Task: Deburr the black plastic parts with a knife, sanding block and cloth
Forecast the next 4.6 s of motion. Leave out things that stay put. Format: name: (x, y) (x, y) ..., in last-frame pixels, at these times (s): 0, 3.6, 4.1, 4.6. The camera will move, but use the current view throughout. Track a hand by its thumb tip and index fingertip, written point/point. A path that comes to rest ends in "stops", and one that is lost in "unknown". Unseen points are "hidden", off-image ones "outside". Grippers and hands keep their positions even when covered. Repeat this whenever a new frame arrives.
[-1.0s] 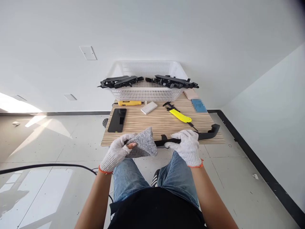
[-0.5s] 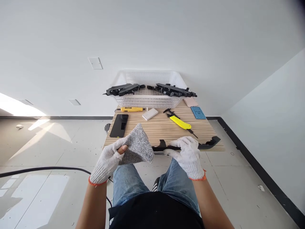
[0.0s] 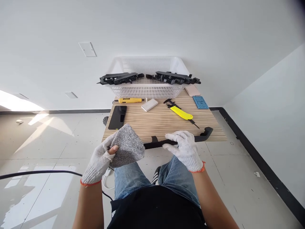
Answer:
long black plastic trim piece: (166, 142) hidden (165, 143) (160, 138)
grey cloth: (128, 146) (163, 138) (184, 144) (185, 143)
left hand: (120, 144)/(123, 133) (150, 136)/(152, 133) (172, 137)/(174, 135) (177, 138)/(176, 136)

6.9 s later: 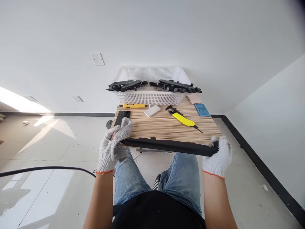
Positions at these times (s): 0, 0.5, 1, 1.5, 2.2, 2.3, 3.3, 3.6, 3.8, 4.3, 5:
long black plastic trim piece: (168, 146) (169, 145) (166, 145) (166, 145) (136, 159) (133, 163) (127, 165) (149, 145) (154, 138) (157, 146) (157, 145)
grey cloth: (122, 135) (127, 144) (123, 145) (126, 140) (153, 150) (151, 151) (168, 157) (181, 142) (190, 138) (197, 138) (167, 139)
left hand: (117, 131)/(117, 130) (128, 137)/(124, 139) (117, 135)/(120, 140) (125, 147)/(126, 141) (177, 157)/(179, 148) (178, 157)/(180, 149) (161, 142)/(161, 132) (148, 147)/(145, 134) (121, 137)/(126, 129) (122, 144)/(122, 145) (129, 145)/(128, 148)
right hand: (221, 137)/(222, 140) (222, 140)/(223, 139) (221, 134)/(223, 136) (216, 141)/(217, 142) (192, 142)/(187, 141) (189, 142)/(184, 141) (168, 149)/(168, 140) (198, 137)/(194, 133) (208, 134)/(203, 131) (200, 133)/(216, 130) (156, 151)/(158, 141)

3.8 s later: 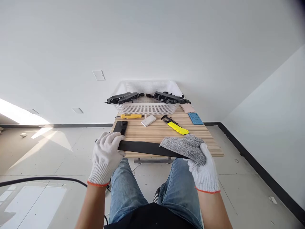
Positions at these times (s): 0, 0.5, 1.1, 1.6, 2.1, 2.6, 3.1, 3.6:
long black plastic trim piece: (150, 148) (153, 156) (154, 155) (154, 156) (154, 152) (155, 158) (157, 160) (160, 159)
grey cloth: (185, 147) (192, 147) (163, 148) (183, 141) (180, 141) (186, 154) (190, 150) (193, 146)
left hand: (118, 147)/(124, 139) (119, 154)/(120, 156) (126, 156)/(126, 159) (126, 154)/(126, 157) (120, 158)/(121, 157) (117, 162)/(117, 160) stops
right hand: (200, 142)/(196, 140) (194, 142)/(209, 138) (152, 161)/(154, 151) (190, 146)/(191, 140) (189, 140)/(190, 138) (196, 142)/(189, 145) unknown

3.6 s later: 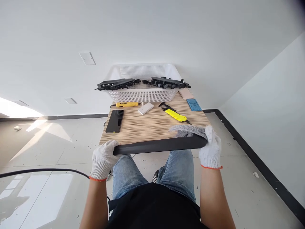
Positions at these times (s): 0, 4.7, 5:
long black plastic trim piece: (156, 146) hidden (153, 137)
grey cloth: (190, 132) hidden (177, 126)

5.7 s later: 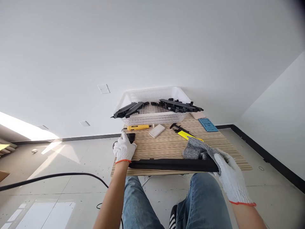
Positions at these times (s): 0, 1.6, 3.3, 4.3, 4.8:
long black plastic trim piece: (172, 165) (169, 168) (166, 161) (169, 168) (170, 164)
grey cloth: (200, 151) (203, 155) hidden (198, 154) (220, 151)
left hand: (134, 142)/(123, 132) (149, 162)/(142, 166) (144, 157)/(142, 168) stops
right hand: (214, 155)/(216, 149) (192, 167)/(207, 157) unknown

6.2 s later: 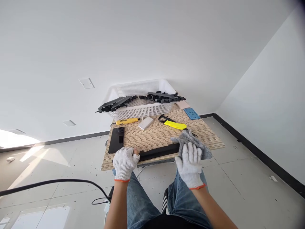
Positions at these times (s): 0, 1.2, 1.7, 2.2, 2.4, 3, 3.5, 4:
grey cloth: (192, 144) (176, 148) (178, 146) (157, 150) (150, 146) (185, 139) (149, 147) (185, 136)
right hand: (176, 155)/(183, 144) (168, 160)/(165, 157) (165, 161)/(165, 157) (148, 159)/(148, 147) (147, 154)/(146, 143) (183, 147)/(182, 138) (142, 158)/(141, 148) (181, 148)/(181, 141)

